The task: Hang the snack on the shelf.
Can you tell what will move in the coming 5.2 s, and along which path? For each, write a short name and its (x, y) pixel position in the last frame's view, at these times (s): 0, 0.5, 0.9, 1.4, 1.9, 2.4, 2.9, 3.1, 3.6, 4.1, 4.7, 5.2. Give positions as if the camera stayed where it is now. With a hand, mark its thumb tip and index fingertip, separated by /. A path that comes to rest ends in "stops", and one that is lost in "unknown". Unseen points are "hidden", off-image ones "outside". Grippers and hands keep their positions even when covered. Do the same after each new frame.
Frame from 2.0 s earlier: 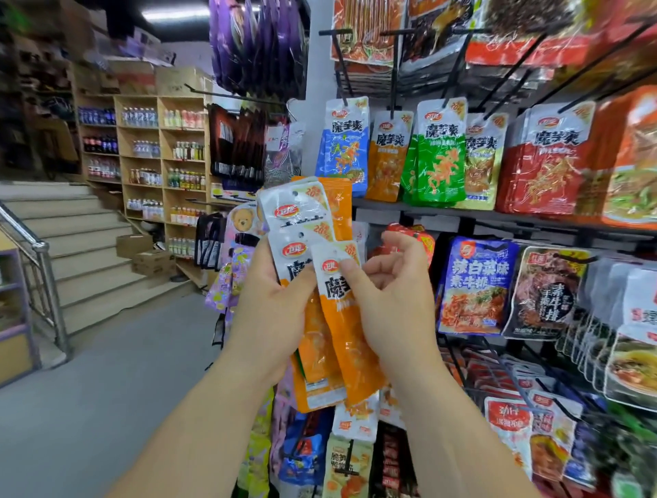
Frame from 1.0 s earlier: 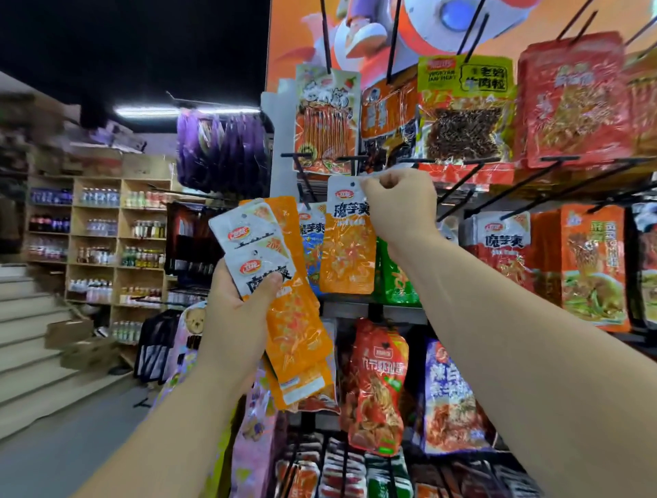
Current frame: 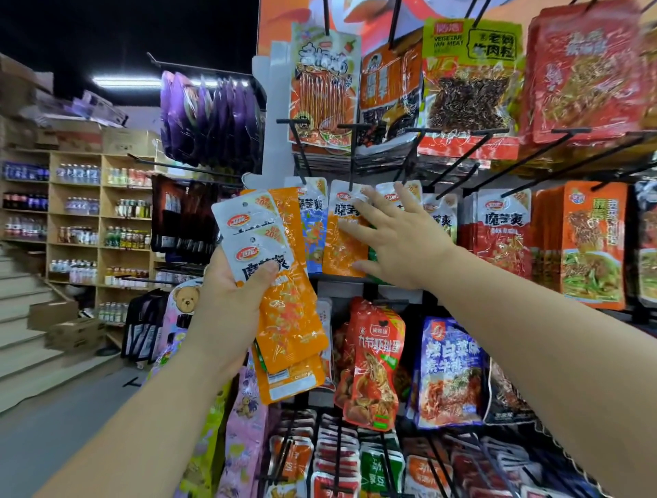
orange konjac snack packet: (344, 231) (347, 233) (343, 234) (356, 238) (356, 238) (356, 238) hidden hidden hidden hidden hidden hidden
orange konjac snack packet: (278, 298) (279, 299) (279, 297) (284, 353) (320, 353) (378, 283) (356, 216) (357, 206) (352, 209) (341, 224) (344, 231) (343, 233)
orange konjac snack packet: (246, 216) (248, 215) (249, 215) (252, 244) (258, 295) (273, 253) (276, 251) (274, 259) (275, 264) stops
green konjac snack packet: hidden (260, 358) (260, 356) (268, 432) (275, 417) (283, 342) (291, 327) (289, 337) (289, 344) stops
orange konjac snack packet: hidden hidden hidden hidden hidden (248, 175) (246, 179) (242, 189) (245, 195) stops
orange konjac snack packet: (291, 381) (290, 379) (290, 380) (307, 465) (302, 468) (281, 381) (291, 364) (289, 371) (288, 379) stops
orange konjac snack packet: (289, 213) (292, 212) (292, 213) (303, 240) (299, 244) (294, 194) (293, 192) (291, 203) (290, 209) stops
left hand: (271, 259)/(264, 233) (270, 260)/(263, 233) (274, 257)/(268, 232) (280, 305)/(267, 267) (267, 300)/(262, 275) (267, 235)/(262, 210) (265, 233)/(264, 209) (262, 244)/(261, 221) (265, 247)/(264, 226) stops
right hand: (349, 258)/(339, 215) (339, 261)/(335, 218) (340, 249)/(338, 214) (278, 322)/(316, 272) (312, 334)/(334, 307) (373, 257)/(379, 227) (367, 159)/(372, 185) (373, 155)/(375, 177) (371, 157)/(374, 181) (354, 214)/(371, 186) (345, 253)/(338, 213) (339, 247)/(337, 213)

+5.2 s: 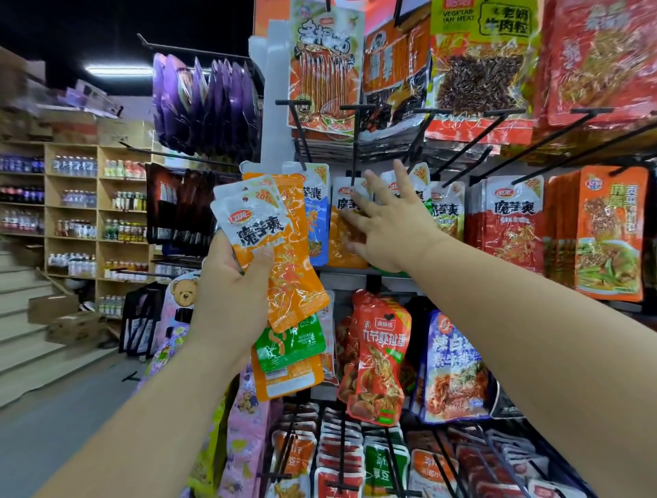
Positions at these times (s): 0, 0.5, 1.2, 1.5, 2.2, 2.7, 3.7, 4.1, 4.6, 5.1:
orange konjac snack packet: (346, 224) (361, 206) (361, 206) (361, 206) hidden hidden hidden hidden hidden hidden
orange konjac snack packet: (275, 259) (270, 278) (340, 330) (354, 314) (360, 194) (353, 206) (349, 223) (345, 220) (345, 224) (370, 220)
green konjac snack packet: (289, 341) (289, 375) (314, 443) (295, 354) (293, 296) (288, 304) (285, 304) (287, 304) (286, 304) (313, 346)
orange konjac snack packet: (244, 186) (236, 179) (270, 265) (276, 228) (270, 199) (260, 210) (264, 213) (264, 212) (268, 209) (269, 230)
orange konjac snack packet: (289, 378) (289, 421) outside (303, 455) (288, 376) (288, 383) (288, 385) (287, 385) (286, 384) (321, 457)
orange konjac snack packet: (294, 200) (294, 193) (316, 220) (322, 204) (308, 189) (299, 197) (302, 198) (304, 198) (306, 198) (314, 209)
left hand: (265, 240)/(264, 219) (258, 252)/(253, 218) (289, 307)/(291, 277) (282, 274)/(285, 242) (277, 230)/(278, 210) (269, 241)/(272, 222) (270, 243)/(272, 221) (272, 244)/(274, 222) (275, 242)/(277, 219) (288, 275)/(283, 245)
right hand: (342, 238)/(340, 203) (307, 221)/(318, 211) (347, 304)/(355, 300) (359, 285)/(369, 276) (370, 149)/(369, 159) (357, 166)/(369, 185) (351, 247)/(339, 202) (343, 248)/(336, 203) (339, 239)/(334, 200) (295, 328)/(335, 292)

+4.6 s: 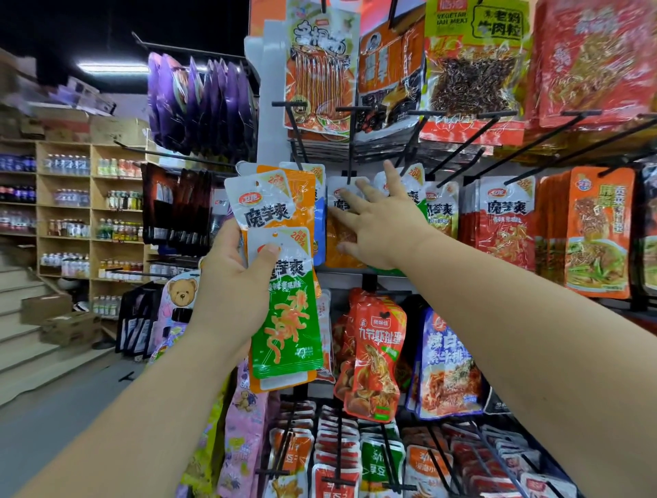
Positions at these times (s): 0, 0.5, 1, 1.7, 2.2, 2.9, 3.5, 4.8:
orange konjac snack packet: (341, 224) (372, 219) stops
green konjac snack packet: (283, 303) (315, 404) (422, 458) (460, 214) (442, 203) (437, 206) (421, 222) (418, 226)
orange konjac snack packet: (265, 209) (266, 230) (317, 288) (333, 230) (329, 239) stops
orange konjac snack packet: (283, 382) (319, 452) (323, 457) (324, 331) (322, 337) stops
orange konjac snack packet: (303, 198) (311, 209) (358, 254) (362, 174) (355, 175) (355, 179) (358, 184) (360, 182)
left hand: (272, 241)/(274, 219) (285, 274)/(280, 245) (315, 296)/(323, 274) (329, 217)/(335, 200) (318, 223)/(328, 206) (318, 226)/(326, 206) (320, 230)/(327, 207) (323, 232)/(325, 208)
right hand: (336, 238)/(330, 200) (292, 326)/(332, 291) (366, 357)/(390, 336) (424, 169)/(424, 167) (431, 144)/(456, 164) (425, 143)/(461, 164) (416, 177)/(430, 194) (395, 270)/(388, 201)

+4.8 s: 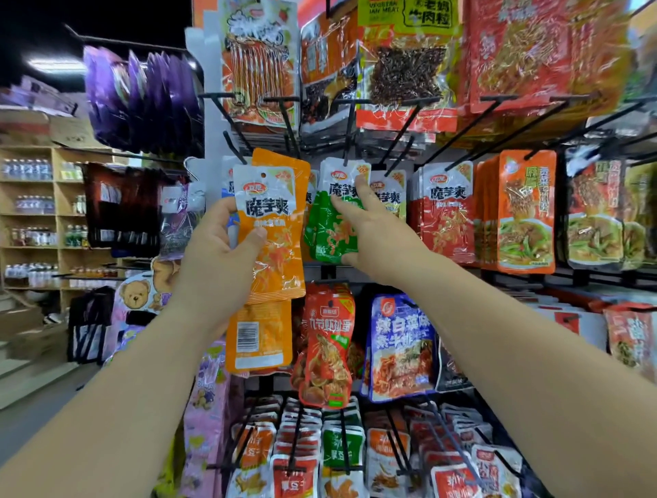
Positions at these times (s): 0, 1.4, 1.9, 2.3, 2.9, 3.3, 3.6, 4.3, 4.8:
orange konjac snack packet: (270, 233) (271, 253) (304, 222) (296, 192) (294, 205) (292, 212) (293, 214) (287, 221) (296, 214)
orange konjac snack packet: (260, 331) (245, 347) (215, 286) (228, 293) (229, 297) (231, 295) (229, 295) (215, 288) (244, 344)
orange konjac snack packet: (295, 173) (238, 165) (216, 177) (210, 194) (202, 198) (206, 195) (205, 195) (194, 186) (216, 230)
left hand: (261, 224)/(261, 200) (240, 234)/(229, 207) (204, 210)/(198, 175) (202, 225)/(186, 196) (200, 231)/(182, 204) (201, 232)/(190, 204) (202, 230)/(189, 204) (198, 213)/(176, 181) (201, 271)/(198, 265)
right hand: (344, 259)/(333, 191) (254, 220)/(270, 218) (299, 180)/(299, 182) (296, 136)/(322, 157) (298, 204)/(307, 173) (291, 229)/(280, 187) (289, 234)/(285, 196) (276, 211)/(278, 191) (239, 328)/(249, 323)

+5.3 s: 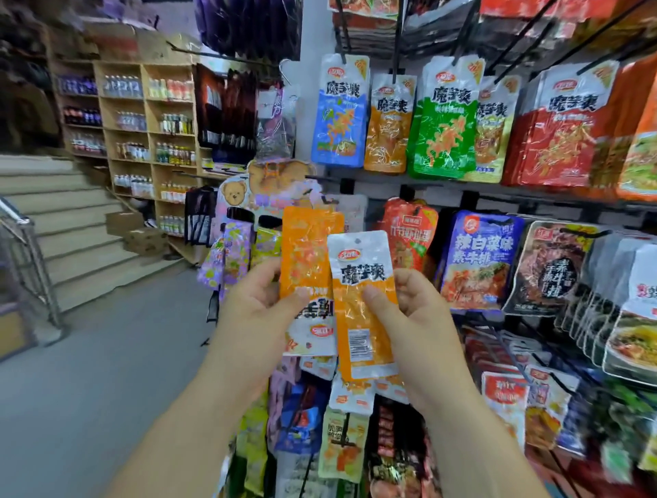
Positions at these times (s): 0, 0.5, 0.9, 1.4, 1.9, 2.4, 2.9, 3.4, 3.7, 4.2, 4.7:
orange konjac snack packet: (363, 306) (360, 346) (374, 340) (344, 356) (431, 182) (405, 97) (396, 92) (395, 100) (387, 111) (385, 115) (385, 125)
orange konjac snack packet: (309, 279) (299, 382) (314, 326) (314, 356) (311, 164) (325, 164) (331, 165) stops
left hand: (305, 291)/(314, 264) (318, 357)/(336, 339) (323, 334)/(330, 327) (321, 318)/(349, 315) (307, 102)/(327, 112) (309, 120)/(334, 115) (313, 120)/(336, 112) (311, 123)/(333, 115) (312, 123)/(333, 117) (311, 122)/(334, 115) (314, 118)/(341, 115)
right hand: (366, 283)/(369, 279) (360, 328)/(368, 326) (377, 321)/(383, 329) (332, 342)/(341, 353) (424, 133)/(424, 138) (407, 21)/(423, 66) (410, 27)/(414, 56) (409, 32)/(424, 49) (399, 77)/(417, 67) (376, 133)/(379, 82) (378, 139)/(383, 100)

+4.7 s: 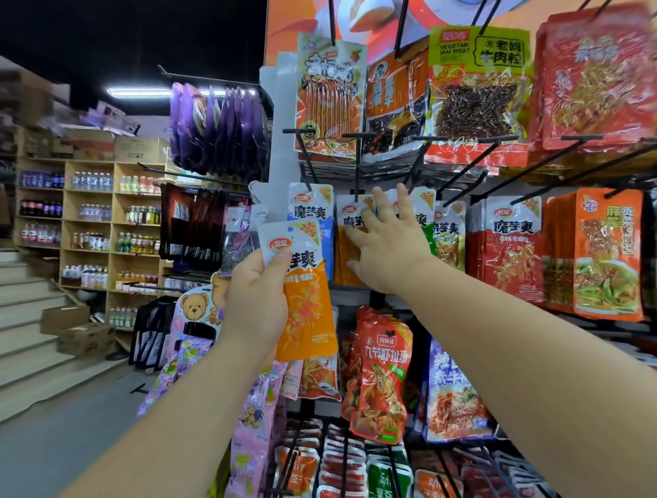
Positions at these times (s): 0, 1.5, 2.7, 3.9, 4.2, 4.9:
orange konjac snack packet: (299, 290) (355, 223) (354, 240) (347, 243) (347, 243) hidden
left hand: (281, 246)/(308, 246) (334, 267)/(337, 226) (316, 301)/(309, 315) (320, 328)/(311, 300) outside unknown
right hand: (345, 255)/(347, 219) (362, 158)/(395, 185) (341, 258)/(340, 214) (379, 276)/(380, 219) outside/(305, 426) unknown

